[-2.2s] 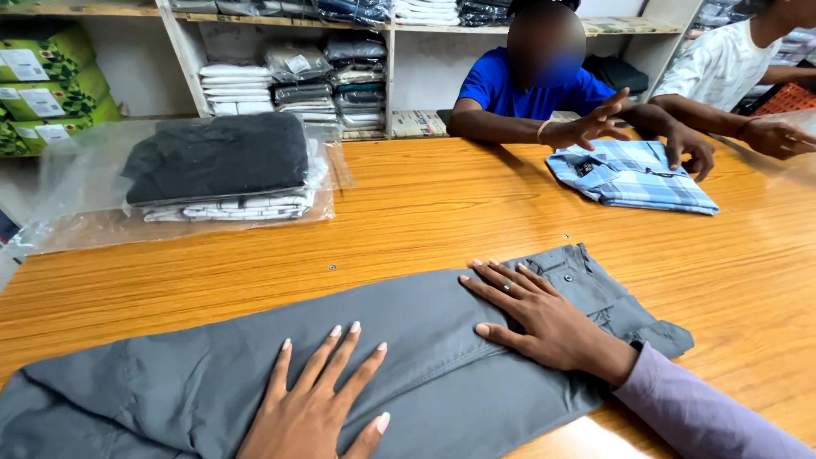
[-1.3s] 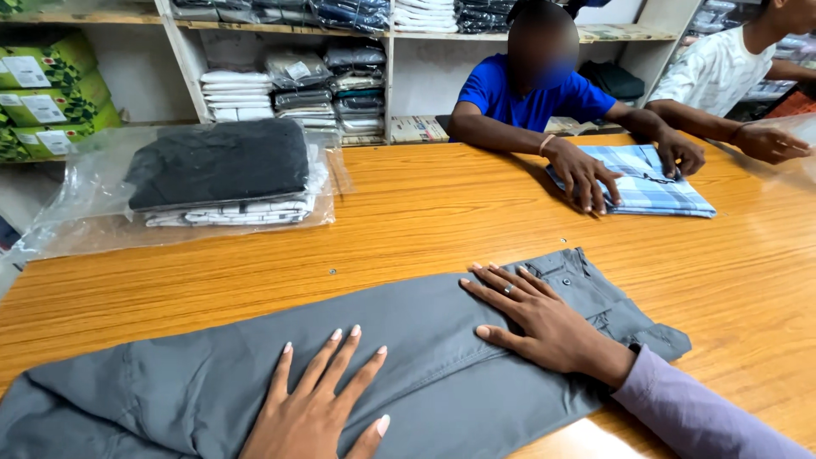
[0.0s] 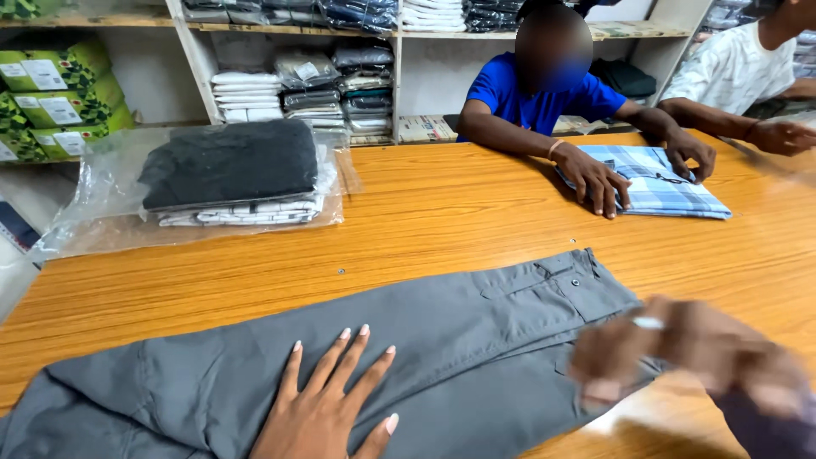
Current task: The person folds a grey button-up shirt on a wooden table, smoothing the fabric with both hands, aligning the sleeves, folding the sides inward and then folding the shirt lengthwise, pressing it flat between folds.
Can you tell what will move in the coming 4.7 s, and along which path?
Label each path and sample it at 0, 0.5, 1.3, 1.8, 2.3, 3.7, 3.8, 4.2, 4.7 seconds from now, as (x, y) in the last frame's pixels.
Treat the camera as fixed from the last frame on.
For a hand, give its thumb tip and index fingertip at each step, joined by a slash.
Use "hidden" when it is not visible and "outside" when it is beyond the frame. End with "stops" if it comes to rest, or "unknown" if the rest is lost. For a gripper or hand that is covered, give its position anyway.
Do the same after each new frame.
grey button-up shirt: (380, 366) (380, 366) (380, 366) (380, 366) (380, 366) (380, 366) (380, 366) (380, 366) (346, 378)
left hand: (391, 421)/(387, 349) (384, 416)/(382, 345) (384, 420)/(380, 346) (385, 419)/(379, 347) (386, 426)/(382, 346) (252, 391)/(240, 321) (246, 394)/(235, 322) (247, 391)/(236, 321) (254, 399)/(241, 326)
right hand: (797, 397)/(699, 391) (507, 334)/(480, 289) (498, 333)/(482, 282) (506, 320)/(500, 267) (506, 328)/(497, 266) (502, 336)/(480, 274) (498, 336)/(479, 274) (498, 338)/(481, 278) (512, 345)/(493, 283)

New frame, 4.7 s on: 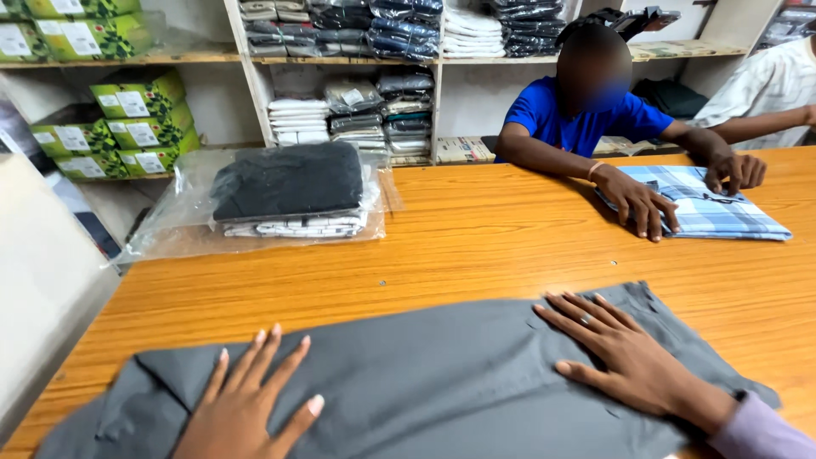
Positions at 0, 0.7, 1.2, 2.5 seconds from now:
grey button-up shirt: (402, 388) (607, 379) (613, 315) (540, 328)
left hand: (313, 405)/(303, 337) (525, 353)/(518, 302) (518, 259)/(508, 236) (489, 372)/(491, 318)
right hand: (560, 369)/(540, 306) (799, 439)/(777, 374) (712, 435)/(693, 395) (531, 451)/(502, 404)

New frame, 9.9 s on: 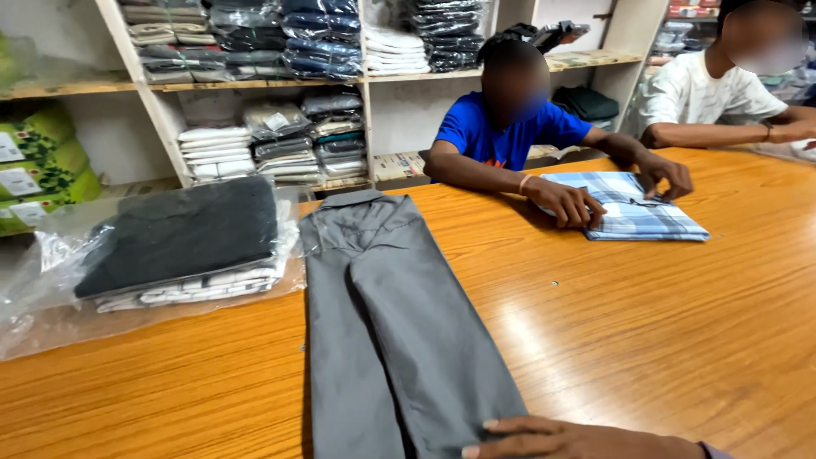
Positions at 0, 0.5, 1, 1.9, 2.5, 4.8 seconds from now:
right hand: outside outside/(451, 433) outside/(434, 434) (315, 356)/(318, 300) (386, 427)/(364, 353) outside

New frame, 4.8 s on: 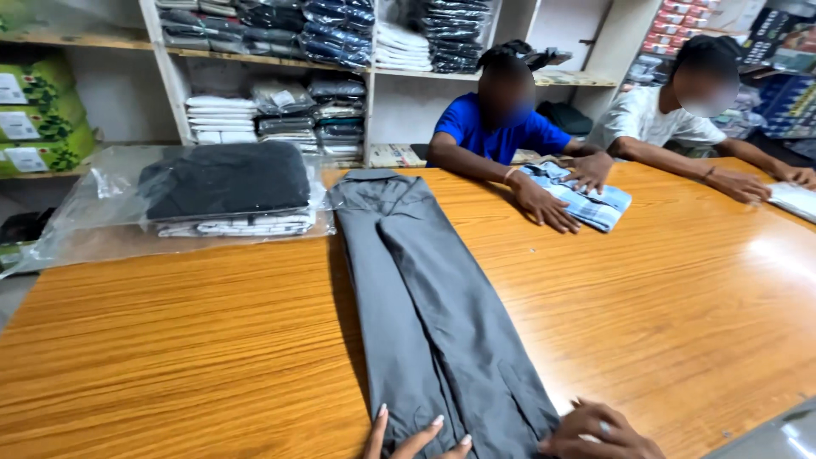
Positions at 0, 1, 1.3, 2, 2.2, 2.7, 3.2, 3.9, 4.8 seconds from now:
grey button-up shirt: (427, 303) (430, 324) (431, 325) (427, 297) (426, 294) (445, 283) (441, 292) (433, 301) (423, 277)
left hand: outside/(460, 443) outside/(449, 450) outside/(408, 455) (384, 341)/(354, 313) (371, 349)/(343, 316) (365, 373)/(359, 312) (413, 392)/(411, 350) (375, 301)/(352, 308) (436, 354)/(412, 297)
right hand: outside/(554, 443) outside/(513, 444) (566, 449)/(517, 435) (479, 300)/(463, 299) (480, 295)/(466, 301) (495, 282)/(477, 275) (474, 304)/(465, 281) (476, 308)/(461, 284) (433, 353)/(424, 304)

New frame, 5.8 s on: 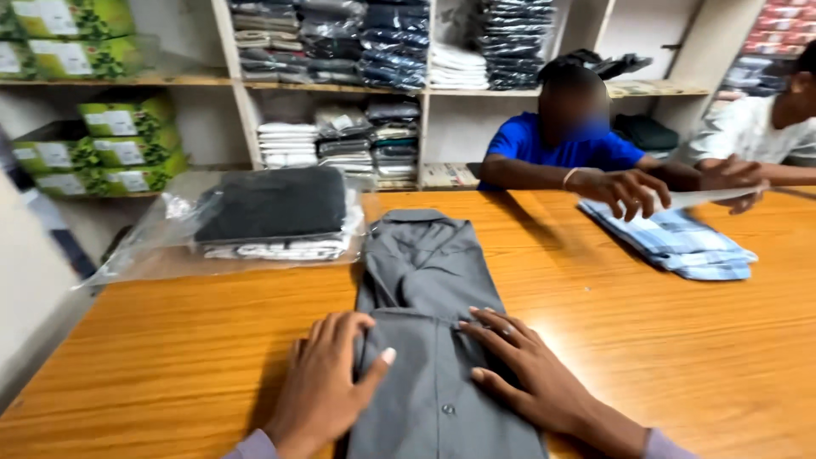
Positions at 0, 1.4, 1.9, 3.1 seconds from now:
grey button-up shirt: (431, 331) (407, 341) (408, 345) (426, 345)
left hand: (390, 356)/(367, 323) (345, 303)/(348, 291) (366, 321)/(356, 312) outside/(443, 375)
right hand: (475, 379)/(464, 327) (365, 335)/(362, 313) (394, 324)/(386, 292) (465, 381)/(446, 327)

